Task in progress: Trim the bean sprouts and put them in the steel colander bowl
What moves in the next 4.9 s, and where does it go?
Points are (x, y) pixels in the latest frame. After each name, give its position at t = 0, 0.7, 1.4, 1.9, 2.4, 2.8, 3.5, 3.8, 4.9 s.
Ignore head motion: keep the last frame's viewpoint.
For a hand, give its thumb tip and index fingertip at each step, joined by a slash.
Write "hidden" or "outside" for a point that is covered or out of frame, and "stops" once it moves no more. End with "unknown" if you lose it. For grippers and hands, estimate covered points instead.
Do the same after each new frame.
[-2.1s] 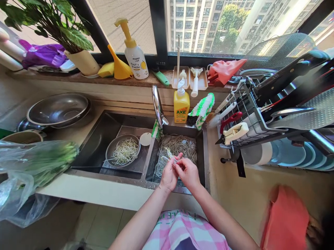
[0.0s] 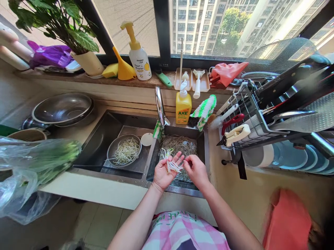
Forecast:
handful of bean sprouts: (171, 162) (172, 160) (173, 162) (168, 162) (166, 161) (157, 163) (122, 144) (122, 152) hidden
left hand: (169, 159)/(170, 161) (171, 157)/(173, 158) (175, 158)/(178, 158) (165, 157)/(168, 156) (171, 164)/(174, 165) (163, 169)/(166, 166) (128, 146)/(129, 144) (125, 152)/(123, 150) (154, 175)/(156, 176)
right hand: (187, 161)/(186, 163) (190, 162)/(187, 162) (182, 165)/(181, 168) (187, 163)/(187, 165) (180, 166)/(181, 168) (165, 168)/(165, 171) (172, 168)/(171, 168) (186, 172)/(186, 169) (180, 153)/(181, 151)

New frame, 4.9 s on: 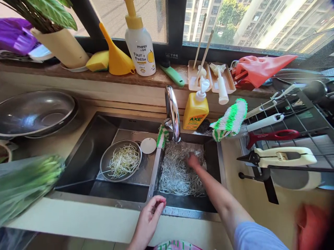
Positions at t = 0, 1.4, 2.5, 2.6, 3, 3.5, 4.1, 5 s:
handful of bean sprouts: hidden (194, 171) (180, 172) (177, 170) (186, 184) (190, 190) (188, 186) (187, 187)
left hand: (164, 204)/(167, 202) (179, 191)/(179, 186) (185, 178)/(185, 173) (184, 176)/(183, 173) (193, 193)/(193, 189) (192, 197)/(193, 197) (192, 193)/(190, 192) (196, 191)/(194, 189)
right hand: (187, 161)/(187, 159) (190, 170)/(192, 171) (192, 183)/(189, 177) (196, 180)/(194, 176) (202, 171)/(196, 166) (201, 175)/(197, 176) (204, 179)/(202, 180) (193, 187)/(192, 189)

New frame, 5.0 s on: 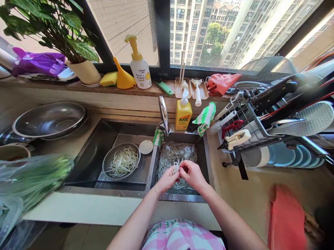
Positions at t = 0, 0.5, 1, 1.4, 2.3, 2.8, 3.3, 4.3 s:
handful of bean sprouts: (176, 169) (178, 168) (177, 166) (178, 167) (179, 168) (180, 171) (179, 171) (180, 177)
left hand: (183, 171)/(183, 172) (184, 173)/(181, 174) (178, 171)/(177, 171) (177, 173)/(176, 171) (178, 175)/(178, 173) (179, 176)/(180, 175) (180, 177)/(180, 178) (183, 181)/(182, 182)
right hand: (182, 169)/(180, 171) (186, 163)/(185, 161) (184, 164)/(184, 165) (184, 163)/(182, 165) (187, 161)/(183, 162) (185, 164)/(184, 167) (185, 160)/(184, 161) (184, 174)/(182, 173)

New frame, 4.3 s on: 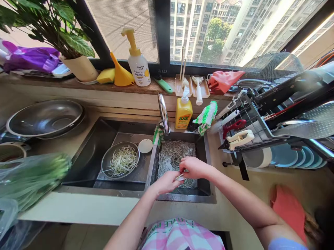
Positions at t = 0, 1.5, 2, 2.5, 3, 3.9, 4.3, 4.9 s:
handful of bean sprouts: (180, 177) (178, 178) (169, 164) (165, 164) (168, 165) (169, 166) (166, 165) (169, 165)
left hand: (183, 181)/(182, 183) (177, 180)/(175, 185) (173, 167)/(173, 169) (163, 156)/(166, 157) (166, 159)/(169, 159) (170, 160)/(171, 160) (163, 157)/(166, 158) (168, 159)/(170, 160)
right hand: (184, 175)/(182, 174) (186, 175)/(185, 177) (188, 159)/(187, 160) (182, 172)/(181, 172) (176, 175)/(173, 179) (181, 174)/(182, 177) (181, 175)/(180, 170) (186, 162)/(185, 163)

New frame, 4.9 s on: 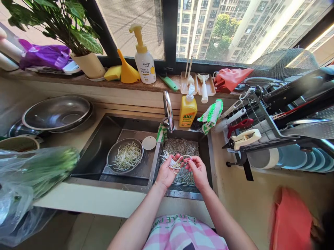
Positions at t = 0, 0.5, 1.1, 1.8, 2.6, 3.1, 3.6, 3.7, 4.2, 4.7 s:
left hand: (172, 156)/(173, 157) (181, 163)/(181, 160) (174, 156)/(175, 156) (173, 155)/(178, 155) (170, 155)/(174, 155) (171, 155)/(174, 155) (170, 156)/(172, 161) (172, 157)/(172, 163) (173, 158)/(174, 163) (166, 155)/(169, 158)
right hand: (189, 160)/(188, 160) (185, 163)/(185, 162) (194, 158)/(192, 155) (181, 166)/(180, 169) (183, 168)/(182, 169) (191, 165)/(189, 163) (184, 166)/(183, 168) (181, 169)/(180, 170) (184, 169)/(185, 172) (193, 170)/(192, 167)

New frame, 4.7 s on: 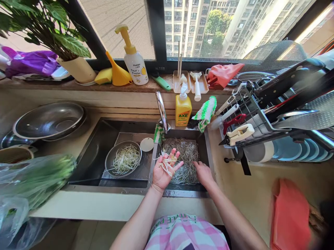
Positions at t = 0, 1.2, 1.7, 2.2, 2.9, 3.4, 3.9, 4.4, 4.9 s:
handful of bean sprouts: (168, 163) (122, 154) hidden hidden hidden hidden hidden hidden hidden
handful of bean sprouts: hidden hidden hidden hidden (182, 165) (178, 169) (178, 168) (172, 167) (175, 165)
left hand: (163, 156)/(166, 159) (122, 150)/(121, 150) (153, 157)/(156, 154) (176, 172)/(175, 168) (182, 174)/(182, 161) (182, 174)/(182, 170) (183, 177)/(185, 172) (178, 169)/(176, 170) (176, 168)/(176, 167)
right hand: (191, 169)/(190, 165) (169, 177)/(169, 173) (176, 163)/(177, 163) (184, 162)/(185, 163) (178, 169)/(178, 170) (181, 173)/(182, 169) (180, 171)/(182, 168) (189, 160)/(187, 160) (186, 166)/(184, 167)

